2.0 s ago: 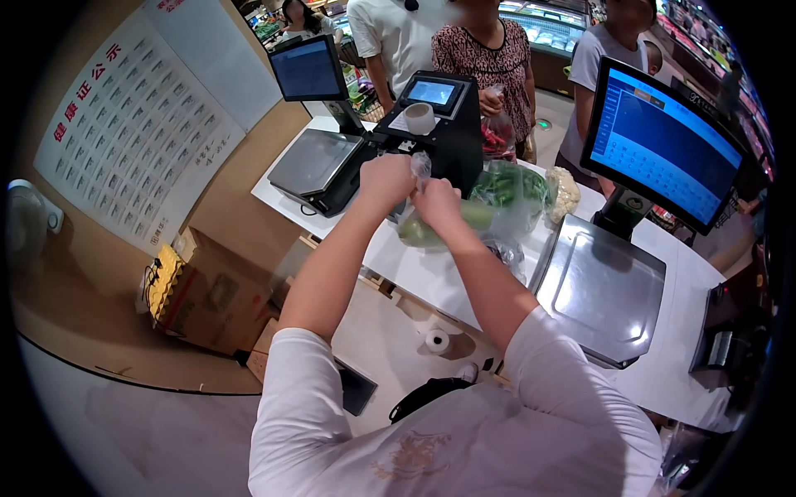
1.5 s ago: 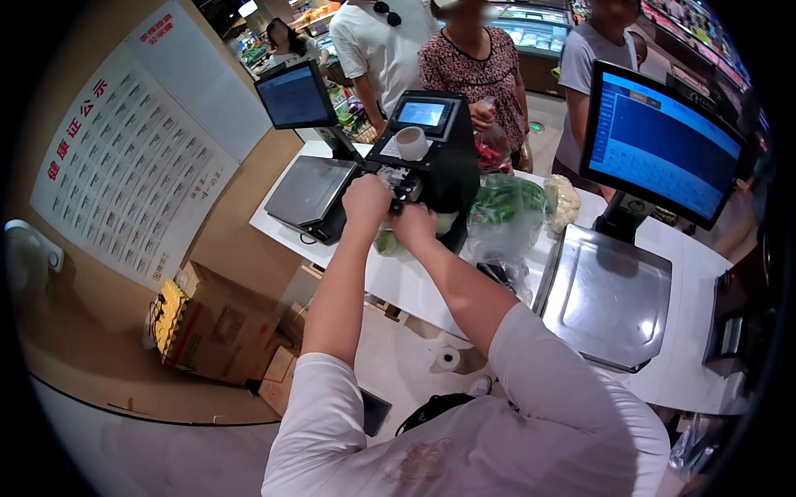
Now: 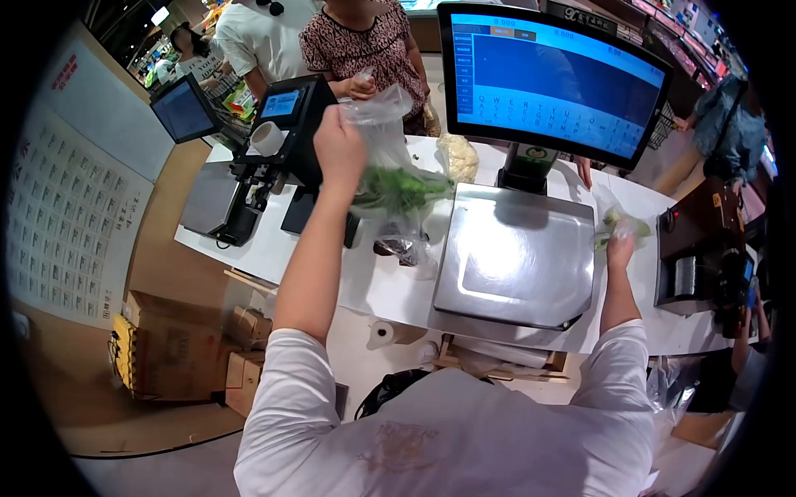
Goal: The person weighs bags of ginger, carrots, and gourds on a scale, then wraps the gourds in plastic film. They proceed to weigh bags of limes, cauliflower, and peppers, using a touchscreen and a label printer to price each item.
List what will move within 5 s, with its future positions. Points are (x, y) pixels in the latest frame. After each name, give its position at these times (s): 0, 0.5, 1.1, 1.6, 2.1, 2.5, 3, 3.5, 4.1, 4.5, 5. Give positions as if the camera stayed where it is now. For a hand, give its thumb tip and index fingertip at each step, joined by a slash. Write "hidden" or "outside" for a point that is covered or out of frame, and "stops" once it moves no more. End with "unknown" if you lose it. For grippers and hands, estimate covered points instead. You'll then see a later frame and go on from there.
clear bag of pale green gourds: (619, 226) (622, 251) (605, 187) hidden hidden hidden hidden hidden hidden hidden hidden
clear bag of green peppers: (396, 184) (490, 254) (509, 261) (501, 264) (501, 264) (500, 267) (503, 291) (472, 307) (477, 316) (473, 313) (482, 321)
white price label: hidden hidden hidden hidden hidden hidden hidden hidden hidden (585, 335) (571, 346)
left hand: (344, 113)/(347, 114) (457, 138)/(467, 147) (457, 324)/(459, 287) (419, 317)/(408, 286) (429, 307)/(411, 272) (420, 298)/(417, 283) (483, 289)/(475, 231) (419, 216)/(427, 247) (390, 226)/(399, 280) (386, 228)/(398, 282) (397, 245)/(410, 299)
right hand: (617, 228)/(619, 225) (618, 263)/(647, 255) (589, 300)/(577, 265) (528, 131)/(521, 112) (547, 257)/(536, 235) (496, 341)/(490, 315) (498, 261)/(488, 250) (599, 323)/(605, 317) (577, 329)/(580, 325) (584, 337)/(591, 335) (574, 329)/(575, 331)

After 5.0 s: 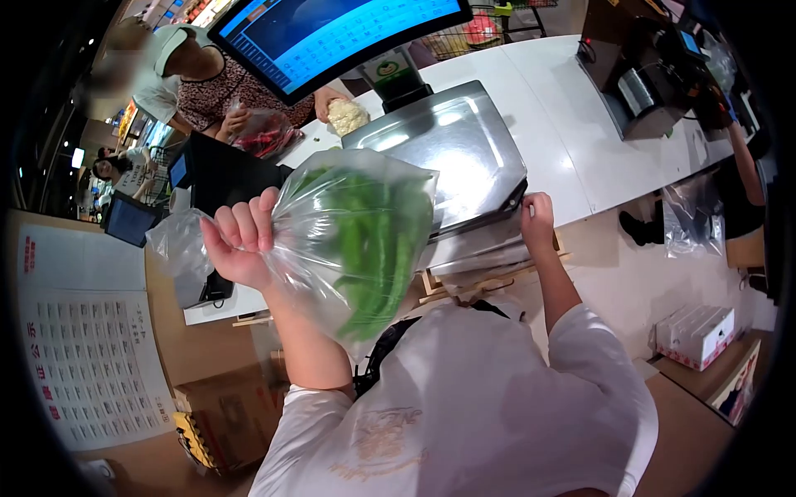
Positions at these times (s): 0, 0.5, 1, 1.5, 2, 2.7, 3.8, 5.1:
clear bag of green peppers: (356, 239) (358, 236) (297, 278) (301, 302) (237, 264) (257, 240) (547, 87) (552, 85)
clear bag of limes: (312, 186) (312, 186) (312, 186) (312, 186) (312, 186) (312, 186) (291, 200) (427, 170)
white price label: (493, 218) (413, 247) (363, 285) (337, 273) hidden hidden hidden (533, 81)
left hand: (200, 216)/(233, 248) (199, 241)/(242, 271) (154, 322)/(199, 346) (227, 261)/(225, 258) (183, 243)/(182, 243) (214, 240)/(199, 225) (210, 124)/(226, 128) (293, 54)/(274, 50)
right hand: (528, 203)/(530, 204) (435, 250)/(433, 230) (372, 257)/(390, 181) (241, 280)/(244, 280) (212, 249)/(221, 243) (248, 226)/(246, 220) (561, 64)/(577, 63) (494, 194)/(503, 158)

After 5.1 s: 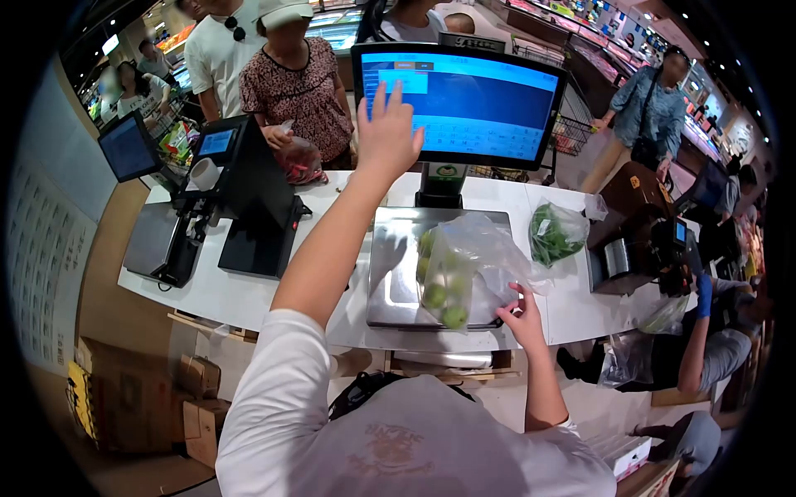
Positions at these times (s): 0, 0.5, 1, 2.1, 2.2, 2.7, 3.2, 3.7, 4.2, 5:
clear bag of limes: (450, 273) (452, 293) (443, 278) (467, 305) (464, 307) (415, 342) (276, 278) (214, 264) (284, 284) (531, 205)
white price label: hidden hidden (511, 326) (501, 314) (498, 315) hidden hidden hidden hidden (529, 221)
left hand: (418, 129)/(406, 114) (467, 281)/(474, 247) (438, 212)/(445, 224) (427, 249)/(446, 279) (422, 262)/(442, 291) (427, 299)/(432, 283) (217, 236)/(212, 237) (182, 219)/(182, 223) (266, 236)/(266, 218) (359, 189)/(359, 190)
right hand: (497, 311)/(513, 286) (472, 257)/(476, 227) (509, 328)/(516, 322) (501, 320)/(514, 301) (489, 330)/(507, 301) (427, 307)/(432, 238) (236, 262)/(236, 255) (209, 245)/(213, 249) (290, 259)/(287, 252) (551, 191)/(547, 195)

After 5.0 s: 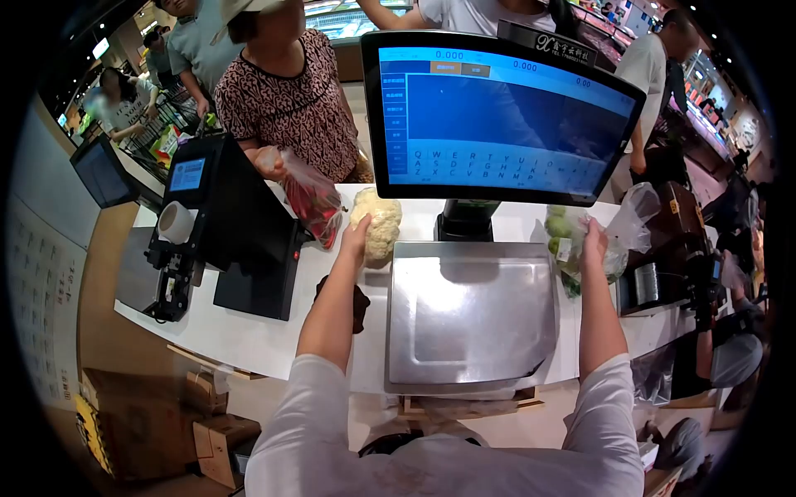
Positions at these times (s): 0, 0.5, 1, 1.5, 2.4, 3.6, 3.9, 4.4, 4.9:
clear bag of limes: (567, 232) (559, 254) (561, 260) stops
plastic-wrapped cauliflower: (377, 226) (413, 301) (484, 325) (480, 326) (480, 326) (491, 322) (486, 324) (489, 326) (591, 309)
white price label: (563, 250) (578, 259) (582, 258) (582, 258) (582, 258) (582, 258) (582, 258) hidden hidden
white price label: hidden hidden hidden hidden (541, 382) (536, 349) (505, 319) (500, 312) (602, 297)
left hand: (369, 217)/(369, 214) (375, 294)/(392, 289) (462, 324)/(464, 308) (454, 259)/(445, 235) (470, 339)/(452, 313) (509, 350)/(481, 306) (500, 331)/(480, 304) (491, 325)/(479, 304) (603, 317)/(588, 287)
right hand: (591, 218)/(585, 220) (573, 262)/(584, 259) (515, 317)/(518, 294) (567, 346)/(568, 330) (542, 388)/(548, 382) (558, 354)/(565, 346) (512, 337)/(516, 322) (517, 326)/(533, 302) (617, 299)/(611, 285)

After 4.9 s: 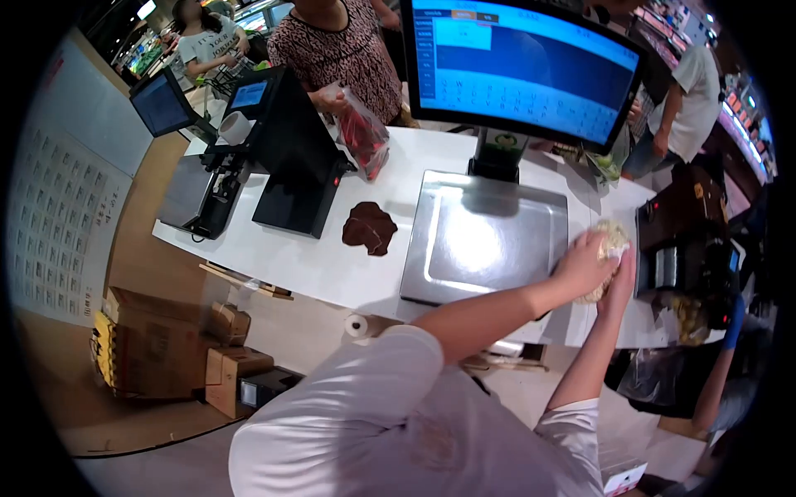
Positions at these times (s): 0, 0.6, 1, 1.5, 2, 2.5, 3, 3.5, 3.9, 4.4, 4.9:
plastic-wrapped cauliflower: (603, 258) (585, 251) (584, 256) (584, 256) (584, 256) (584, 256) hidden hidden hidden hidden hidden
clear bag of red peppers: (363, 135) (363, 135) (380, 175) (426, 211) (494, 224) (494, 222) (501, 229) (507, 237) (507, 232) (512, 232) (499, 233)
white price label: (614, 248) (595, 240) (597, 244) (597, 244) hidden hidden hidden hidden hidden hidden hidden
left hand: (612, 262)/(600, 232) (492, 174)/(470, 148) (375, 104)/(363, 105) (426, 145)/(437, 138) (550, 247)/(549, 229) (558, 278)/(562, 212) (544, 262)/(543, 208) (581, 265)/(581, 186) (580, 275)/(583, 195) (565, 219)/(571, 201) (499, 132)/(486, 170)
right hand: (629, 252)/(626, 240) (605, 241)/(607, 236) (610, 261)/(615, 257) (610, 280)/(607, 270) (638, 241)/(636, 232) (497, 95)/(487, 81) (569, 132)/(570, 110) (627, 260)/(615, 255) (608, 216)/(591, 215) (614, 240)/(609, 226) (543, 321)/(547, 317)

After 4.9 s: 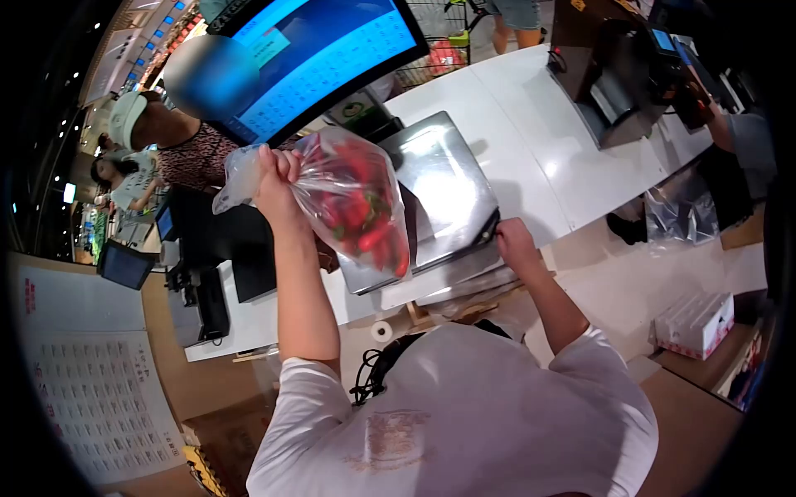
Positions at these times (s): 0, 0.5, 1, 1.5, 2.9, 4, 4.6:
clear bag of red peppers: (352, 201) (329, 241) (326, 259) (287, 303) (237, 319) (236, 297) (244, 203)
white price label: hidden hidden (393, 282) (364, 293) hidden hidden hidden
left hand: (261, 145)/(276, 177) (214, 201)/(236, 236) (213, 239)/(241, 275) (180, 308)/(220, 343) (199, 292)/(208, 293) (191, 260)/(195, 264) (205, 184)/(208, 189)
right hand: (499, 235)/(499, 230) (501, 234)/(504, 234) (413, 287)/(415, 268) (360, 360)/(347, 292) (212, 308)/(201, 292) (220, 272)/(224, 265) (326, 270)/(331, 267)

